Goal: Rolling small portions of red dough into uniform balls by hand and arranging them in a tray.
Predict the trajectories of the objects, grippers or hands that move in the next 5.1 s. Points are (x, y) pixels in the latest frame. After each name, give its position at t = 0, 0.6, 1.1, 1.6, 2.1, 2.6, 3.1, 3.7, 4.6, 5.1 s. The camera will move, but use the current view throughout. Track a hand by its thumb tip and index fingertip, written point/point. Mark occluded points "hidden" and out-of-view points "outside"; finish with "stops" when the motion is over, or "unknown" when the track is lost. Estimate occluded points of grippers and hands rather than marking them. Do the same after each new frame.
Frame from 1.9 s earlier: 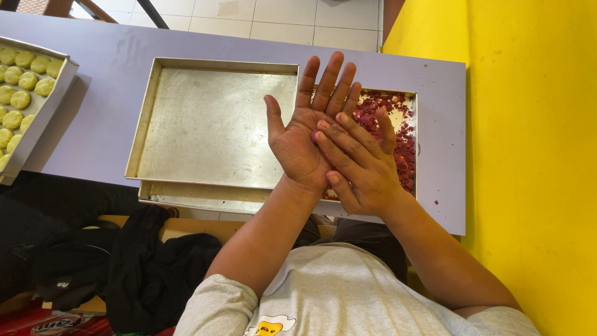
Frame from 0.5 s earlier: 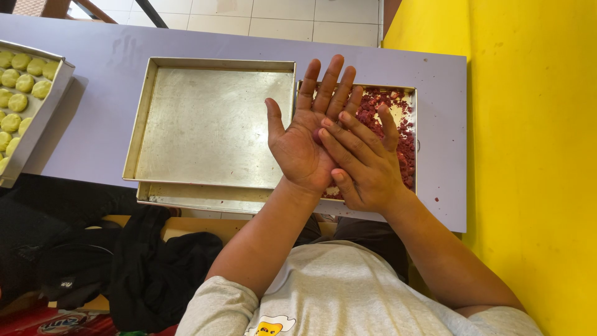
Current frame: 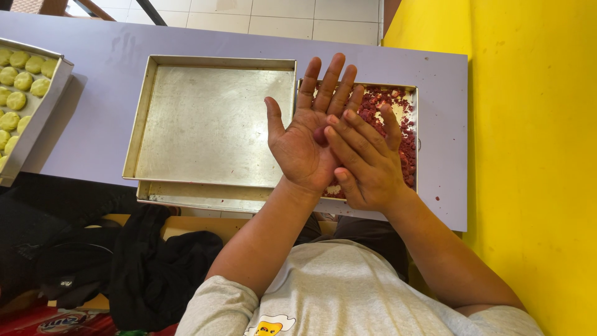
red dough ball: (321, 135) (329, 142) (330, 146) (329, 148) (329, 149) (332, 156) (290, 170) (313, 165) (323, 160) (319, 158)
left hand: (269, 95)/(316, 60) (278, 100)/(331, 69) (278, 104)/(330, 72) (278, 105)/(333, 72) (278, 106)/(335, 72) (282, 112)/(337, 82) (237, 125)/(298, 100) (265, 123)/(323, 98) (273, 113)/(334, 84) (272, 111)/(332, 81)
right hand: (342, 171)/(327, 132) (369, 175)/(361, 135) (345, 176)/(331, 141) (343, 176)/(329, 144) (344, 183)/(329, 147) (345, 190)/(335, 159) (436, 206)/(440, 190) (365, 186)/(356, 162) (343, 192)/(323, 165) (336, 188)/(317, 162)

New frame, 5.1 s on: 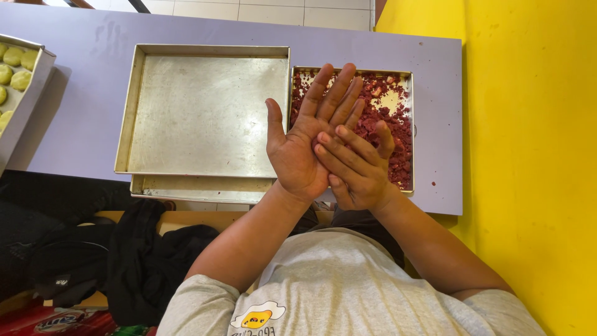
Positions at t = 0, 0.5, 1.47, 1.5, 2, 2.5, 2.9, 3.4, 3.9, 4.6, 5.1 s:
red dough ball: (319, 146) (314, 146) (317, 154) (317, 154) (313, 160) (312, 162) (331, 149) (343, 138) (345, 139) (271, 59) (278, 63)
left hand: (269, 99)/(330, 66) (258, 98)/(321, 65) (264, 100)/(334, 67) (264, 99)/(335, 68) (254, 97)/(317, 64) (250, 96)/(309, 61) (284, 103)/(328, 85) (337, 140)/(343, 136) (336, 140)/(344, 137) (272, 59)/(269, 62) (273, 60)/(278, 65)
right hand: (337, 175)/(317, 150) (349, 185)/(333, 147) (348, 177)/(320, 148) (352, 177)/(323, 148) (324, 164)/(316, 155) (318, 167)/(313, 144) (322, 159)/(341, 140) (341, 141)/(359, 135) (338, 140)/(354, 129) (447, 118)/(457, 105) (446, 121)/(447, 113)

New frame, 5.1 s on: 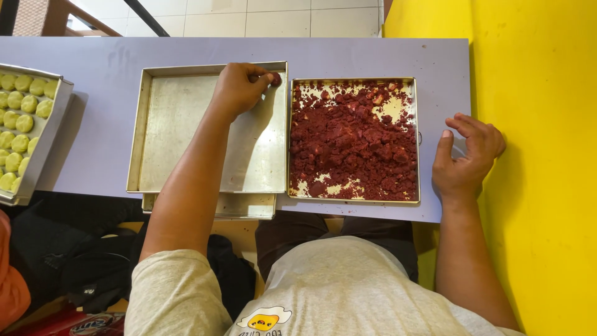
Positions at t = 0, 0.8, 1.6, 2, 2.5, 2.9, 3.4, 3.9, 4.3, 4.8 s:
left hand: (270, 77)/(275, 81) (273, 79)/(274, 78) (298, 158)/(297, 155) (293, 205)/(296, 201) (300, 204)/(304, 201) (312, 205)/(315, 202) (315, 212)/(317, 207) (323, 212)/(325, 207) (334, 213)/(335, 209) (321, 198)/(323, 192)
right hand: (448, 131)/(449, 123) (449, 132)/(445, 128) (418, 132)/(420, 121) (358, 161)/(365, 133) (373, 152)/(372, 135) (373, 147)/(374, 137) (374, 135)/(373, 125) (366, 145)/(364, 126) (366, 139)/(364, 127) (370, 134)/(367, 127)

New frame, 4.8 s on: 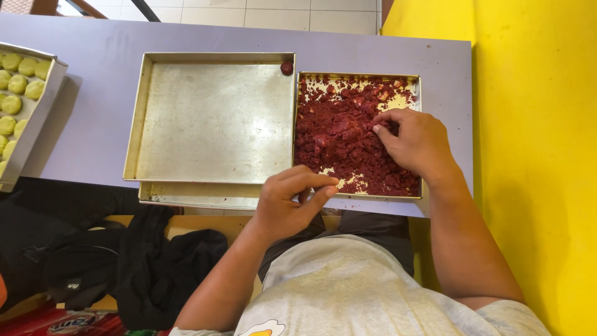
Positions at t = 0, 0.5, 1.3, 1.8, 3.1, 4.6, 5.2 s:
red dough ball: (378, 124) (397, 128) (391, 129) (387, 129) (367, 134) hidden hidden
left hand: (335, 187)/(338, 181) (345, 167)/(347, 160) (432, 260)/(443, 249) (389, 150)/(392, 120) (359, 93)/(377, 86) (319, 167)/(312, 110) (334, 130)/(395, 154)
right hand: (379, 129)/(376, 122) (401, 111)/(387, 111) (417, 108)/(411, 137) (392, 128)/(385, 111) (368, 137)/(368, 121) (338, 191)/(300, 125) (314, 228)/(276, 169)

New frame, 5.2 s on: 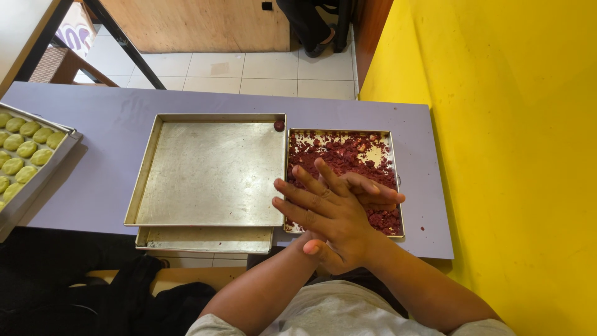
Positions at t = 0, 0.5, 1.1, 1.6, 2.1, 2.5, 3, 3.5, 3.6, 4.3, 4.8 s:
left hand: (320, 174)/(372, 192) (320, 183)/(361, 160) (321, 194)/(331, 142) (317, 222)/(293, 168) (327, 182)/(376, 178) (320, 160)/(359, 142) (307, 157)/(370, 151) (290, 203)/(277, 159) (296, 165)/(334, 141) (297, 159)/(350, 142) (303, 175)/(344, 163)
right hand: (305, 252)/(272, 202) (329, 244)/(279, 182) (315, 229)/(280, 178) (317, 231)/(286, 180) (304, 225)/(266, 192) (305, 188)/(282, 155) (303, 229)/(274, 196) (296, 230)/(267, 183) (290, 247)/(259, 200) (287, 252)/(258, 200) (283, 239)/(253, 197)

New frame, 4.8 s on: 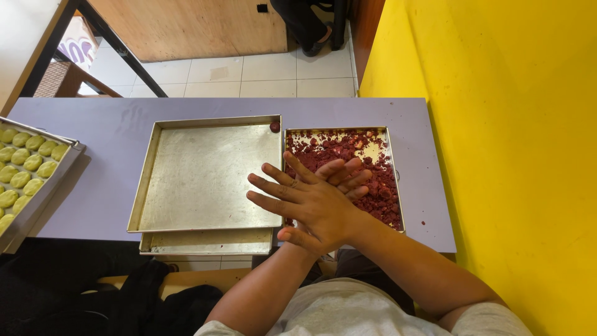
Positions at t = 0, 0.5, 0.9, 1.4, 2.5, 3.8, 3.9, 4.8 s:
red dough ball: hidden hidden (290, 194) (297, 195) hidden hidden hidden (283, 179)
left hand: (298, 174)/(338, 159) (249, 164)/(278, 149) (236, 161)/(282, 140) (241, 161)/(288, 139) (242, 159)/(282, 136) (237, 164)/(278, 130) (247, 164)/(291, 133) (231, 158)/(265, 128)
right hand: (275, 237)/(244, 197) (293, 207)/(277, 191) (295, 200)/(286, 185) (297, 204)/(289, 198) (299, 227)/(289, 194) (304, 219)/(285, 193) (299, 222)/(280, 197) (295, 214)/(279, 182)

